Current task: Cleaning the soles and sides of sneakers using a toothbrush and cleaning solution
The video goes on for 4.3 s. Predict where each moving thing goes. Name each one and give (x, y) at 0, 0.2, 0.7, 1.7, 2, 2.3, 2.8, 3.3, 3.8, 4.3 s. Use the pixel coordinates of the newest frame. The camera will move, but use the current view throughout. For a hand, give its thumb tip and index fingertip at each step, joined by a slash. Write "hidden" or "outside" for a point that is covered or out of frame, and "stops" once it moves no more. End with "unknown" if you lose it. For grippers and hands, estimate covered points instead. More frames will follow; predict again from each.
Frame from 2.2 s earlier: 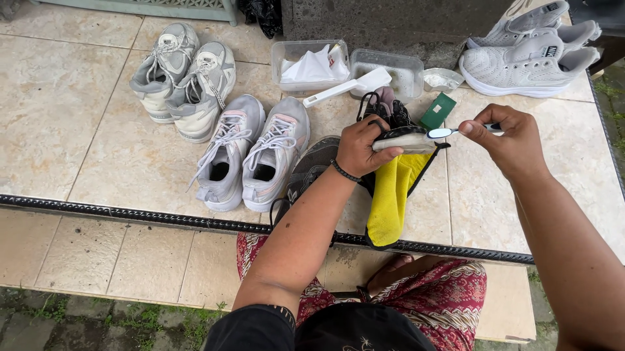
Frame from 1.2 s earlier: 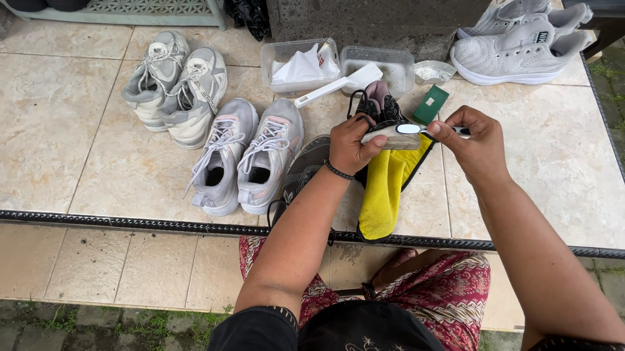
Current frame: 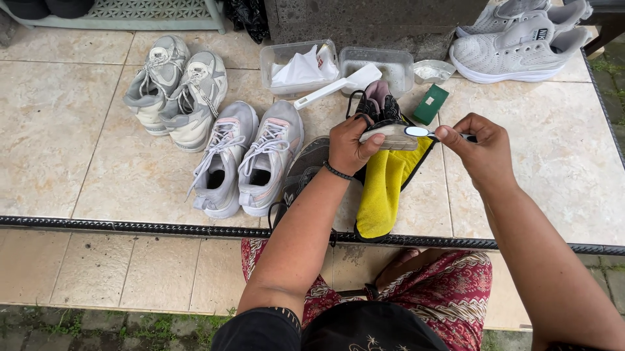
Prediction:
white and blue toothbrush: (444, 136) (449, 140) (445, 141) (442, 137) (451, 141) (444, 140) (432, 139) (421, 132) (420, 140) (423, 145)
left hand: (380, 135)/(370, 134) (375, 128)/(372, 119) (369, 124)/(369, 113) (388, 143)/(376, 136) (384, 135)/(375, 123) (376, 130)/(372, 121) (364, 124)/(363, 119) (357, 123)/(359, 117) (348, 119)/(352, 117) (344, 118)/(351, 119)
right hand: (437, 129)/(453, 141) (440, 129)/(452, 143) (437, 129)/(445, 145) (436, 130)/(450, 143) (445, 129)/(452, 147) (436, 128)/(441, 145) (429, 129)/(427, 146) (419, 120)/(419, 138) (415, 127)/(414, 144) (420, 133)/(418, 151)

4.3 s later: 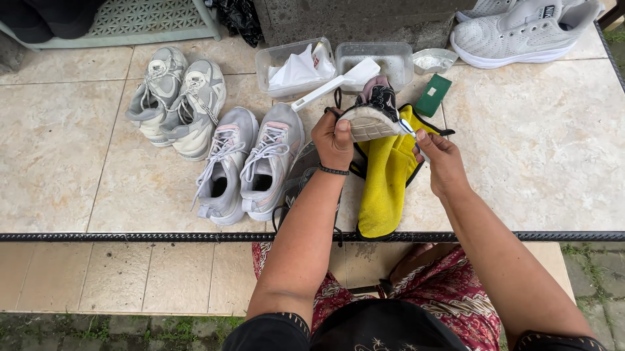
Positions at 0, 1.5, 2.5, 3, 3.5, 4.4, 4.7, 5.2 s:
black sneaker with pink lining: (373, 109) (366, 107) hidden hidden (371, 110) (378, 120) (375, 121) (392, 119)
white and blue toothbrush: (423, 140) (485, 97) (340, 116) (385, 106) (361, 133) (478, 128) (445, 125) (458, 128)
yellow and grey cloth: (387, 175) (404, 163) (364, 175) (374, 174) (370, 183) (396, 171) (396, 170) (401, 180)
left hand: (340, 119)/(347, 118) (371, 129)/(341, 121) (365, 126)/(346, 122) (353, 115)/(351, 138) (369, 123)/(367, 121) (383, 137)/(356, 136) (386, 142)/(359, 139) (394, 150)/(369, 137)
right hand: (418, 128)/(418, 147) (461, 125)/(464, 115) (343, 121)/(343, 102) (368, 109)/(379, 110) (348, 128)/(367, 115) (425, 122)/(435, 124) (395, 123)/(406, 119) (413, 132)/(418, 133)

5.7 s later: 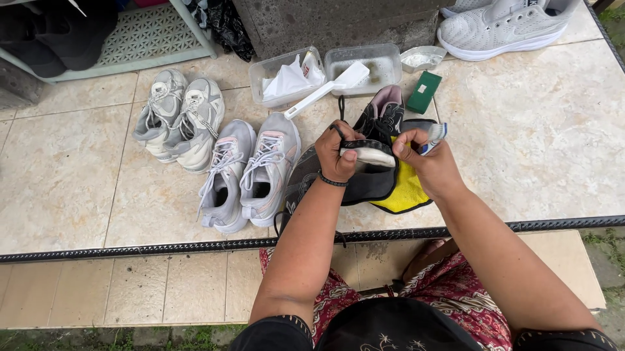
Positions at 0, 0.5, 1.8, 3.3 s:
black sneaker with pink lining: (377, 129) (401, 163) (407, 128) (424, 131)
white and blue toothbrush: (430, 143) (505, 127) (529, 128) (475, 127)
yellow and grey cloth: (398, 175) (439, 159) (449, 168) (422, 189)
left hand: (354, 151)/(355, 146) (375, 125)/(383, 130) (375, 124)/(373, 124) (352, 124)/(374, 136)
right hand: (391, 142)/(399, 142) (461, 125)/(462, 129) (488, 144)/(503, 133) (440, 138)/(457, 128)

